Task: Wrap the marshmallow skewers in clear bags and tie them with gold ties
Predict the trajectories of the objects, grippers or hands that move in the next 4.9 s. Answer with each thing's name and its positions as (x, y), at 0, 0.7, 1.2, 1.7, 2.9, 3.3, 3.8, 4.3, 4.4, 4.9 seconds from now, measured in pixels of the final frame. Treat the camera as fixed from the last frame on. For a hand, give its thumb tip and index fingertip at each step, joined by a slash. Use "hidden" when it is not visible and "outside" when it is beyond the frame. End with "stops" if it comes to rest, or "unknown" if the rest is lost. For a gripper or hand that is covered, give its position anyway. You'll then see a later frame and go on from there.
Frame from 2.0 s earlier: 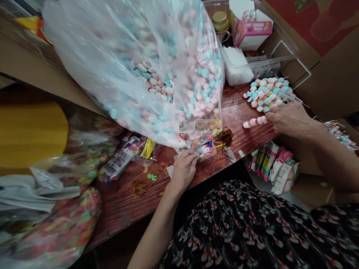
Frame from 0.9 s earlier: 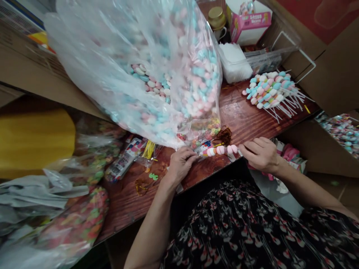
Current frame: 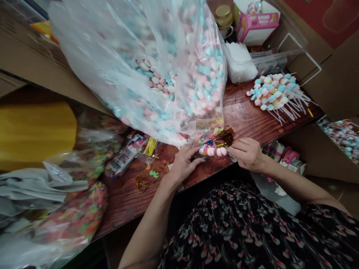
pink marshmallow skewer: (215, 152) (219, 151) (223, 161) (221, 157) (220, 159) (214, 159) (214, 164) (216, 165) (216, 165) (215, 161)
clear printed wrapper bag: (199, 153) (202, 158) (209, 172) (207, 167) (206, 162) (204, 159) (203, 161) (203, 163) (204, 162) (206, 165)
left hand: (203, 158)/(204, 150) (204, 161)/(210, 155) (223, 180)/(224, 174) (223, 174)/(225, 162) (225, 171)/(220, 164) (207, 162)/(208, 160) (209, 166)/(205, 167) (210, 166)/(208, 166) (211, 167)/(209, 166) (217, 171)/(213, 168)
right hand: (234, 152)/(230, 154) (241, 145)/(238, 148) (242, 149)/(238, 151) (244, 149)/(245, 152) (242, 154)/(242, 156) (234, 156)/(233, 159) (237, 174)/(233, 171) (239, 173)/(237, 172) (238, 172)/(236, 170) (235, 154)/(232, 155)

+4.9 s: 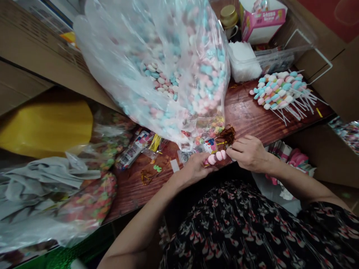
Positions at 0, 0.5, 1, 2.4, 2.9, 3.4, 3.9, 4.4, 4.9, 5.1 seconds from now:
pink marshmallow skewer: (213, 158) (214, 160) (211, 163) (200, 160) (194, 156) (204, 163) (200, 165) (198, 179) (190, 173) (198, 173)
clear printed wrapper bag: (205, 162) (207, 163) (207, 162) (199, 161) (194, 158) (205, 167) (200, 170) (195, 183) (187, 178) (194, 178)
left hand: (216, 169)/(212, 166) (221, 175)/(215, 169) (215, 166)/(212, 166) (213, 163)/(212, 158) unknown
right hand: (232, 152)/(230, 154) (231, 154)/(231, 155) (226, 166)/(226, 167) (215, 153)/(214, 154) (206, 149)/(197, 144) (204, 152)/(199, 152) (201, 147)/(199, 149) (209, 159)/(210, 162) (206, 160)/(202, 159) (211, 161)/(211, 161)

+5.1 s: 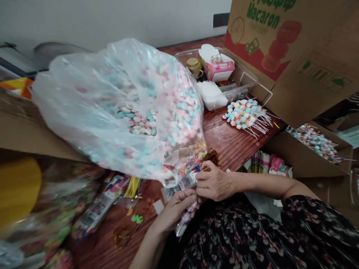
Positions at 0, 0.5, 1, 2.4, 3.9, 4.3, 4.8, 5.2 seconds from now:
pink marshmallow skewer: (190, 211) (191, 190) (189, 191) (196, 193) (178, 195) (184, 193) (181, 218) hidden
clear printed wrapper bag: (186, 219) (189, 195) (188, 195) (196, 196) (175, 194) (185, 195) (180, 221) hidden
gold twist tie: hidden hidden (210, 134) (199, 188) (193, 204) (184, 187) (183, 212) hidden
left hand: (198, 197)/(198, 206) (194, 185)/(197, 186) (193, 182)/(195, 184) (197, 190)/(199, 199) (197, 197)/(202, 195) (192, 201)/(181, 176) (178, 222)/(183, 212) unknown
right hand: (201, 193)/(201, 192) (211, 122)/(213, 121) (213, 139)/(212, 142) (199, 193)/(203, 193) (196, 197)/(197, 203) (190, 189)/(192, 192) (184, 215)/(187, 211) (201, 195)/(203, 195)

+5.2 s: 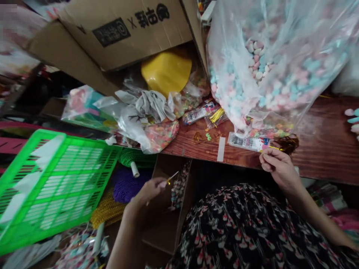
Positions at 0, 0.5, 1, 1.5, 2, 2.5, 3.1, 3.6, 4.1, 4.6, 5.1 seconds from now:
multicolored marshmallow skewer: hidden hidden hidden hidden (355, 136) (302, 146) (290, 149) (289, 149) (290, 149) (286, 150) (286, 151)
clear printed wrapper bag: (248, 142) (248, 142) (252, 132) (254, 136) (255, 138) (252, 139) stops
right hand: (262, 155)/(263, 157) (313, 155)/(306, 156) outside outside outside (335, 159)/(329, 157) (319, 161)/(314, 159) (316, 162)/(312, 160) (315, 162)/(310, 161) (312, 163)/(307, 162) (311, 163)/(307, 163)

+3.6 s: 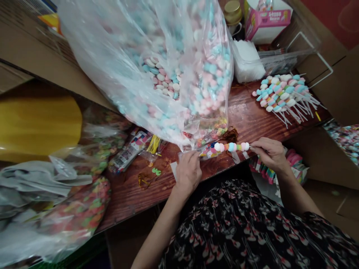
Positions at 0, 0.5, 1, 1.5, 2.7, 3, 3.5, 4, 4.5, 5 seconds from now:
multicolored marshmallow skewer: (232, 147) (233, 147) (231, 149) (232, 149) (204, 144) (227, 145) (232, 155) (232, 156) (229, 159) (224, 157)
left hand: (198, 160)/(202, 154) (199, 156)/(202, 156) (205, 157)/(206, 155) (199, 158)/(202, 157) (202, 158)/(203, 160) (202, 158)/(202, 160) (202, 158)/(202, 160) (203, 160)/(204, 161) (205, 161)/(206, 162) (210, 166)/(207, 156)
right hand: (253, 149)/(250, 149) (253, 149)/(250, 150) (251, 151)/(248, 151) (251, 150)/(248, 152) (220, 154)/(219, 157) (245, 155)/(243, 157) (252, 160)/(249, 161) (255, 158)/(251, 160) (254, 161)/(247, 161) (245, 159)/(240, 159)

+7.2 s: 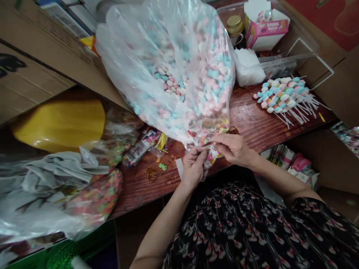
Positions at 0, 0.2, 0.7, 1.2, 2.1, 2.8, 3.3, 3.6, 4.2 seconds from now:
multicolored marshmallow skewer: (209, 160) (207, 154) (206, 154) (204, 162) (204, 181) (207, 169) (208, 172) (214, 166) (209, 170)
clear printed wrapper bag: (208, 162) (208, 155) (209, 160) (204, 168) (201, 187) (206, 172) (207, 177) (213, 170) (208, 174)
left hand: (209, 150)/(208, 152) (200, 147)/(201, 146) (203, 154)/(208, 156) (203, 153)/(206, 157) (215, 167)/(215, 172) (214, 165)/(215, 169) (213, 159)/(213, 161) (218, 153)/(218, 155) (213, 157)/(213, 159)
right hand: (218, 148)/(212, 145) (211, 156)/(210, 149) (206, 148)/(201, 151) (204, 146)/(205, 147) (221, 164)/(212, 166) (234, 130)/(232, 133) (236, 122)/(235, 123) (247, 120)/(243, 123) (241, 120)/(240, 121)

